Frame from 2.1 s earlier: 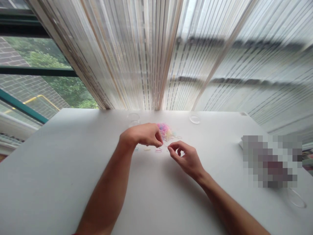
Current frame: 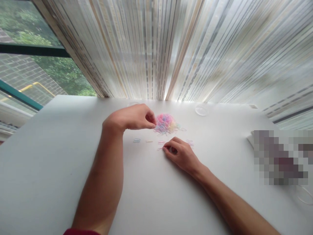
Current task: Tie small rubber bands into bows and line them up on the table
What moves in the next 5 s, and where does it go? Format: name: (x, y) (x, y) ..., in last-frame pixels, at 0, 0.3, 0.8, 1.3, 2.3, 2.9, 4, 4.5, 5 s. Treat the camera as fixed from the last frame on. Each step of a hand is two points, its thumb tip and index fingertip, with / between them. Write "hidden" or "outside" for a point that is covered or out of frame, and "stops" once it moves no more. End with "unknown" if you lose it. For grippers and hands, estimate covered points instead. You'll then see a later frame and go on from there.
pink rubber band: (160, 149) (166, 146) (172, 143) (172, 143) hidden hidden hidden hidden hidden
light blue rubber band: (156, 127) (156, 127) (155, 127) (156, 126) (175, 140) (174, 141) (137, 142) stops
left hand: (155, 129)/(153, 128) (154, 129)/(152, 128) (154, 128)/(152, 128) (155, 128)/(152, 128) (172, 140)/(170, 142) (171, 141)/(171, 143) (134, 144)/(132, 145) (135, 143)/(133, 142) (136, 143)/(138, 140)
right hand: (165, 148)/(163, 150) (172, 146)/(170, 148) (176, 142)/(175, 145) (176, 143)/(174, 144) (179, 144)/(176, 142) (178, 144)/(175, 145) (171, 149)/(169, 152) stops

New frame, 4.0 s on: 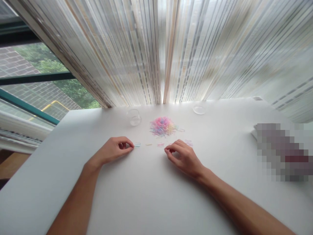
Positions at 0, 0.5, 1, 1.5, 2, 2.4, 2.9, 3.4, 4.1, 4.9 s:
left hand: (134, 148)/(133, 149) (135, 148)/(134, 147) (136, 147)/(138, 144) (137, 147)/(140, 142) (138, 147)/(139, 144) (138, 147)/(139, 146) (138, 148)/(139, 145) (139, 149)/(139, 145) (152, 122)/(151, 122) (157, 127)/(159, 128)
right hand: (168, 151)/(165, 153) (168, 151)/(166, 154) (168, 151)/(166, 154) (168, 151)/(166, 154) (168, 151)/(166, 154) (168, 151)/(166, 154) (173, 145)/(171, 148) (208, 118)/(205, 120) (197, 122)/(196, 125) (197, 123)/(196, 126)

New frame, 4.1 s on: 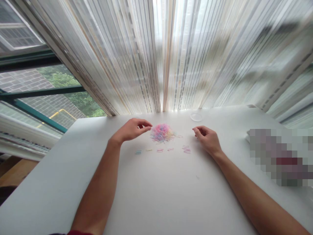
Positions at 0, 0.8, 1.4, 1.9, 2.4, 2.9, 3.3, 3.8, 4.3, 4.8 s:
light blue rubber band: hidden hidden hidden hidden hidden hidden (158, 131) (159, 130) (179, 142) (182, 142)
left hand: (152, 129)/(152, 129) (157, 133)/(158, 134) (158, 128)/(156, 128) (165, 131)/(164, 133) (160, 131)/(159, 132) (160, 132)/(158, 133) (158, 131)/(157, 132) (159, 130)/(159, 132) (180, 143)/(179, 144) (181, 147)/(180, 144)
right hand: (193, 128)/(193, 131) (193, 129)/(193, 132) (193, 129)/(193, 132) (192, 131)/(192, 133) (192, 130)/(191, 133) (191, 131)/(191, 135) (191, 132)/(190, 135) (190, 132)/(190, 135) (181, 147)/(181, 145) (184, 142)/(183, 144)

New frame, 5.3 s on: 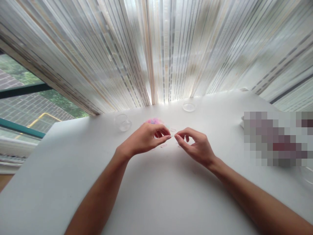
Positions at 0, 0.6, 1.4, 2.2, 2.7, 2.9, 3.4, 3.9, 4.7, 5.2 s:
light blue rubber band: (173, 136) (172, 136) (172, 137) (172, 137) (168, 139) (149, 140) (126, 153) (128, 155) stops
left hand: (171, 138)/(170, 140) (171, 138)/(170, 141) (171, 138)/(169, 142) (170, 139)/(169, 142) (166, 140)/(165, 143) (145, 142)/(144, 144) (123, 154)/(122, 155) (123, 157)/(125, 157) (124, 157)/(126, 154) (124, 159)/(126, 159)
right hand: (176, 136)/(176, 140) (176, 138)/(174, 138) (177, 138)/(173, 136) (178, 139)/(174, 140) (176, 141)/(173, 140) (182, 132)/(179, 134) (186, 123)/(186, 126) (185, 124)/(185, 126) stops

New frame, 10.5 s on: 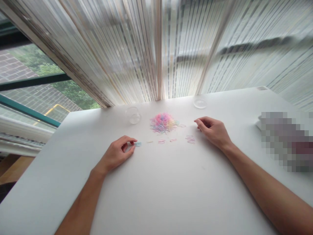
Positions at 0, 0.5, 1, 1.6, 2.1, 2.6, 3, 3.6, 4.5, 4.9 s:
left hand: (134, 147)/(136, 143) (134, 146)/(137, 142) (134, 146)/(137, 144) (135, 145)/(136, 143) (135, 145)/(136, 142) (132, 131)/(132, 131) (163, 104)/(162, 105) (154, 123)/(156, 121) (157, 118)/(157, 121) (161, 115)/(162, 116)

